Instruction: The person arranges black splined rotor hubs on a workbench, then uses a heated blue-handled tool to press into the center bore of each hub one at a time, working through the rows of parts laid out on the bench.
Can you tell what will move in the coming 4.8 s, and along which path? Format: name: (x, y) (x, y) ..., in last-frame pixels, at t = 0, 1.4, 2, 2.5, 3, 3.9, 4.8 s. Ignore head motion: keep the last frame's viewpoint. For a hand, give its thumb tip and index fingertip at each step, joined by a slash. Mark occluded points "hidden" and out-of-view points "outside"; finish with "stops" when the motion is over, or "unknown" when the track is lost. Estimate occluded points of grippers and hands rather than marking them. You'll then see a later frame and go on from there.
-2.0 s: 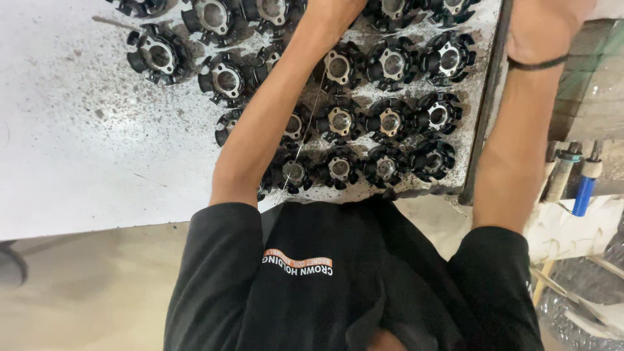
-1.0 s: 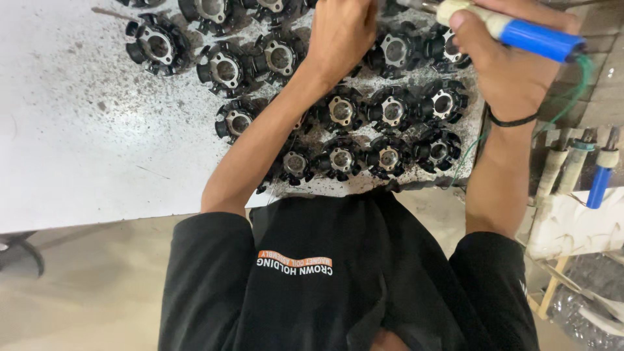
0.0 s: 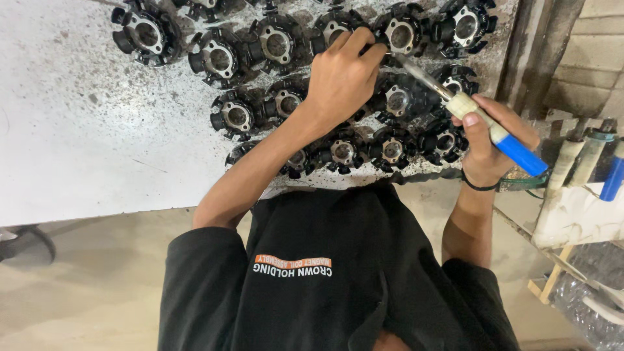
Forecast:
soldering iron with blue and cream handle: (469, 113) (454, 175) (461, 171) (433, 224) (434, 224) (425, 227) (394, 225)
thin solder wire: (384, 54) (381, 114) (328, 159) (286, 194) (280, 195) hidden (257, 197)
left hand: (374, 59)/(381, 52) (366, 119)/(375, 110) (370, 124)/(382, 111) (359, 166)/(373, 158) (360, 169)/(373, 162) (374, 170)/(384, 161) (322, 175)/(330, 166)
right hand: (474, 117)/(492, 104) (456, 179)/(465, 164) (456, 172)/(469, 157) (437, 232)/(454, 221) (436, 229)/(449, 218) (423, 226)/(436, 216) (392, 227)/(404, 214)

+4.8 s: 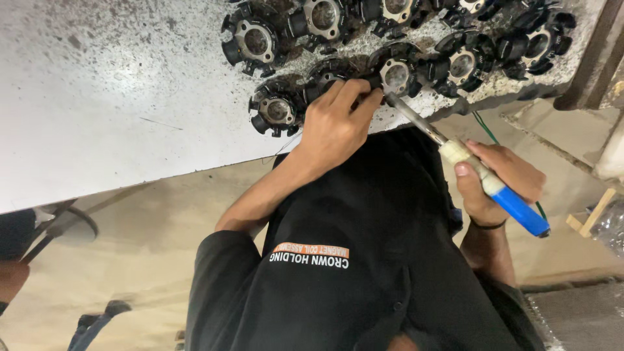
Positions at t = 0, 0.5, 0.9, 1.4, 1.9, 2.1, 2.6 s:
soldering iron with blue and cream handle: (462, 158) (507, 108) (490, 89) (506, 64) outside outside outside
thin solder wire: (290, 142) (353, 112) (382, 27) (319, 86) (265, 138) hidden hidden
left hand: (366, 107)/(377, 93) (339, 100)/(345, 83) (358, 43)/(370, 22) (368, 49)/(382, 24) outside outside outside
right hand: (461, 161)/(475, 143) (514, 116)/(530, 96) (497, 97)/(522, 74) (502, 75)/(522, 41) (528, 7)/outside (520, 8)/outside outside

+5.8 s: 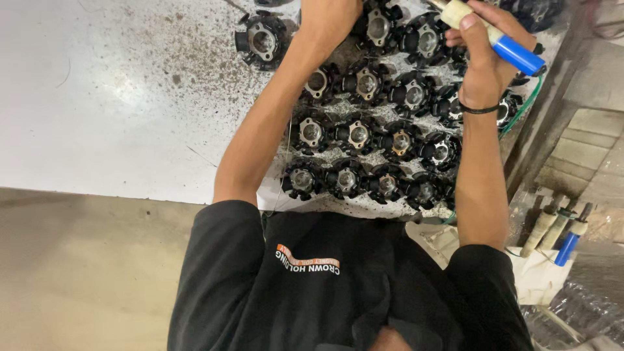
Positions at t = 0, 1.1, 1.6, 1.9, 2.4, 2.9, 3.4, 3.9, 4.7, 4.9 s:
soldering iron with blue and cream handle: (463, 19) hidden (447, 74) (442, 77) (462, 67) (423, 144) (418, 143) (437, 152) (390, 196) (392, 195)

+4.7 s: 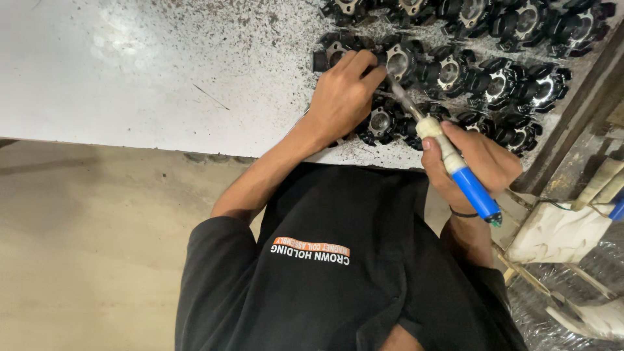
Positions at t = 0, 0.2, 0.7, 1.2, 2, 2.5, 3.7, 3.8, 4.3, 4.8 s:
soldering iron with blue and cream handle: (435, 137) (439, 134) (451, 165) (422, 200) (415, 187) (393, 190) (385, 189) (403, 184) (403, 143) (401, 141)
thin solder wire: hidden hidden (276, 149) (278, 157) hidden hidden hidden hidden (237, 133) (244, 132)
left hand: (367, 85)/(382, 71) (366, 78)/(378, 65) (348, 135)/(365, 118) (346, 144)/(361, 131) (299, 147)/(313, 134) (305, 147)/(312, 138) (306, 152)/(310, 136) (297, 154)/(300, 139) (305, 86)/(316, 72) (314, 91)/(320, 73)
right hand: (430, 140)/(447, 127) (432, 134)/(449, 123) (453, 170)/(462, 152) (421, 206)/(432, 193) (423, 199)/(430, 179) (398, 198)/(404, 179) (390, 197)/(396, 175) (405, 187)/(409, 164) (407, 155)/(418, 132) (404, 150)/(415, 127)

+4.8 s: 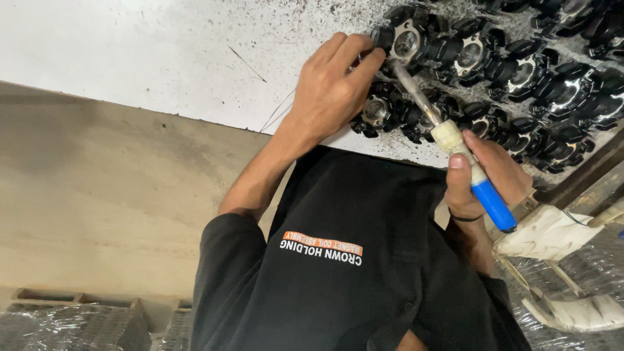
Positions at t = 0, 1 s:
soldering iron with blue and cream handle: (451, 142) (510, 72)
right hand: (454, 154)/(470, 129) (523, 92)/(549, 66)

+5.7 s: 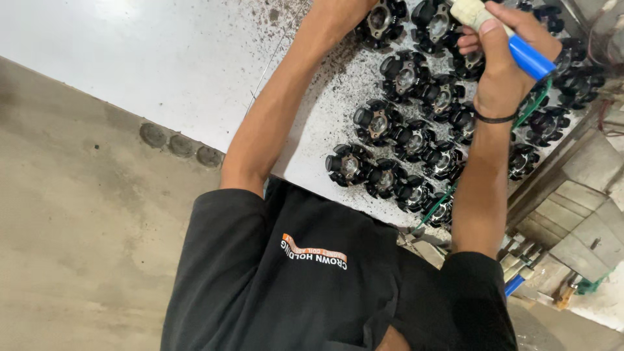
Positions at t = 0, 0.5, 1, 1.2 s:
soldering iron with blue and cream handle: (475, 16) (492, 9) (441, 86) (436, 87)
right hand: (493, 21)/(494, 5) outside/(492, 1) (454, 96)/(454, 79) (451, 96)/(451, 81)

